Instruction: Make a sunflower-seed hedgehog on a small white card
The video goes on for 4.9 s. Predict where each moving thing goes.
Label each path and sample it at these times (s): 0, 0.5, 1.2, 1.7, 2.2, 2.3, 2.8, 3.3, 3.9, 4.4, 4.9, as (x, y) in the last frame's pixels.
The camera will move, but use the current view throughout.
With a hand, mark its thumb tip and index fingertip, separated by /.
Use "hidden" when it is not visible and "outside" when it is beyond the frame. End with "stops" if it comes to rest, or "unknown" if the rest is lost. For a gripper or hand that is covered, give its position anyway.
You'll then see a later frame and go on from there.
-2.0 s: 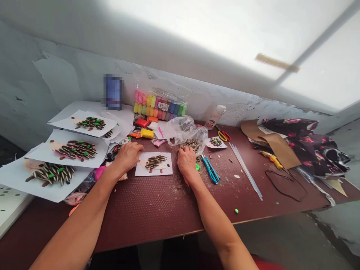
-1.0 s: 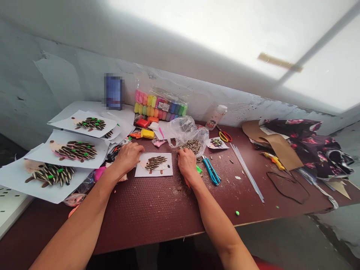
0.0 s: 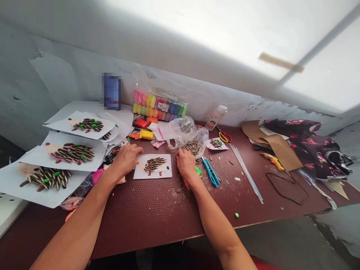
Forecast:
striped sunflower seed: hidden (176, 154) (172, 155) (165, 159) (162, 161) (162, 161) (158, 160) stops
left hand: (139, 151)/(143, 154) (138, 151)/(143, 154) (148, 154)/(154, 156) (150, 155)/(158, 156) (148, 158)/(158, 159) stops
right hand: (178, 155)/(177, 155) (178, 155)/(177, 156) (176, 155)/(173, 156) (167, 161)/(164, 162) (165, 162)/(161, 163) (165, 162)/(161, 163) (161, 161)/(157, 162) stops

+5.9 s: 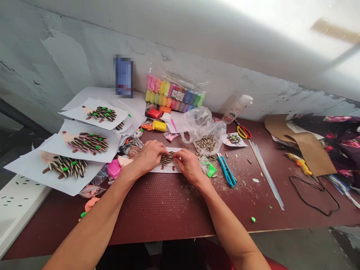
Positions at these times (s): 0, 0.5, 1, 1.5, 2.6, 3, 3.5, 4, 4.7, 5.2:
left hand: (160, 153)/(169, 156) (160, 152)/(169, 154) (159, 152)/(168, 155) (159, 153)/(168, 155) (160, 158)/(163, 161) (160, 158)/(162, 160) (160, 157)/(162, 160) (157, 158)/(160, 161) (154, 148)/(161, 149) (157, 150)/(164, 151)
right hand: (175, 158)/(171, 159) (175, 158)/(171, 159) (175, 159)/(170, 160) (175, 160)/(170, 161) (174, 162)/(170, 163) (173, 162)/(169, 164) (173, 163)/(169, 166) (173, 163)/(169, 165) (183, 158)/(180, 158) (182, 160)/(178, 160)

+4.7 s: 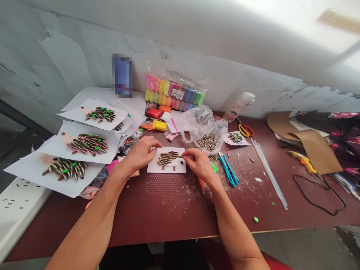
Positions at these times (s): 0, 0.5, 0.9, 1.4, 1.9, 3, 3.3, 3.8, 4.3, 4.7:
left hand: (154, 148)/(162, 149) (157, 149)/(165, 151) (158, 150)/(165, 152) (157, 150)/(165, 152) (157, 151)/(166, 153) (157, 151)/(170, 152) (158, 151)/(170, 153) (158, 150)/(165, 151) (158, 149)/(160, 153) (158, 149)/(160, 153)
right hand: (184, 157)/(181, 158) (182, 160)/(179, 160) (181, 159)/(178, 160) (181, 158)/(179, 160) (181, 157)/(179, 160) (182, 157)/(180, 158) (182, 157)/(180, 159) (193, 150)/(189, 151) (202, 148)/(196, 146) (201, 149)/(196, 146)

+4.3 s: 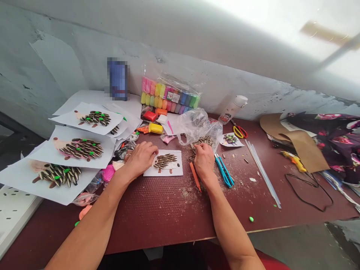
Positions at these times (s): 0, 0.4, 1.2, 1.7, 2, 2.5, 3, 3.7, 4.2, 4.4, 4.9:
striped sunflower seed: hidden hidden hidden hidden (192, 153) (189, 154) (177, 157) (172, 160) stops
right hand: (198, 150)/(192, 147) (196, 151)/(192, 148) (193, 148)/(188, 147) (194, 152)/(190, 152) (194, 153)/(190, 153) (192, 154)/(191, 155) (180, 159)/(176, 161) (174, 160)/(172, 163) (173, 160)/(171, 163) (173, 161)/(171, 163) (177, 158)/(174, 160)

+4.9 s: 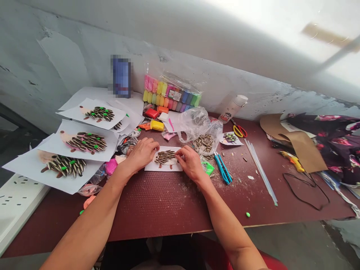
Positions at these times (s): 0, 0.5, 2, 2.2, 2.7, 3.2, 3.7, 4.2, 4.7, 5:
striped sunflower seed: hidden (188, 151) (176, 156) (175, 156) (174, 156) hidden hidden hidden hidden hidden
striped sunflower seed: hidden hidden hidden hidden hidden hidden (189, 153) (187, 156) (177, 154) (173, 158)
right hand: (177, 155)/(175, 157) (188, 151)/(186, 154) (178, 157)/(175, 159) (177, 157)/(174, 159) (176, 157)/(173, 160) (192, 151)/(188, 152) (192, 153)/(188, 154) (189, 157)/(188, 158) (182, 155)/(177, 156) (175, 159)/(173, 162)

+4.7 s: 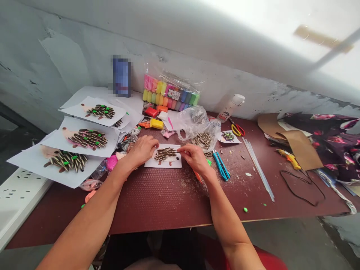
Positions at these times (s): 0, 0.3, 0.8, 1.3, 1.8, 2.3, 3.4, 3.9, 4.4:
striped sunflower seed: (177, 151) (172, 155) (170, 156) (170, 156) hidden hidden hidden hidden hidden
right hand: (181, 152)/(176, 153) (174, 156)/(172, 158) (172, 156)/(170, 158) (171, 156)/(170, 158) (177, 151)/(175, 153) (195, 148)/(192, 148) (199, 144)/(196, 138) (197, 144)/(193, 141) (197, 147)/(189, 141)

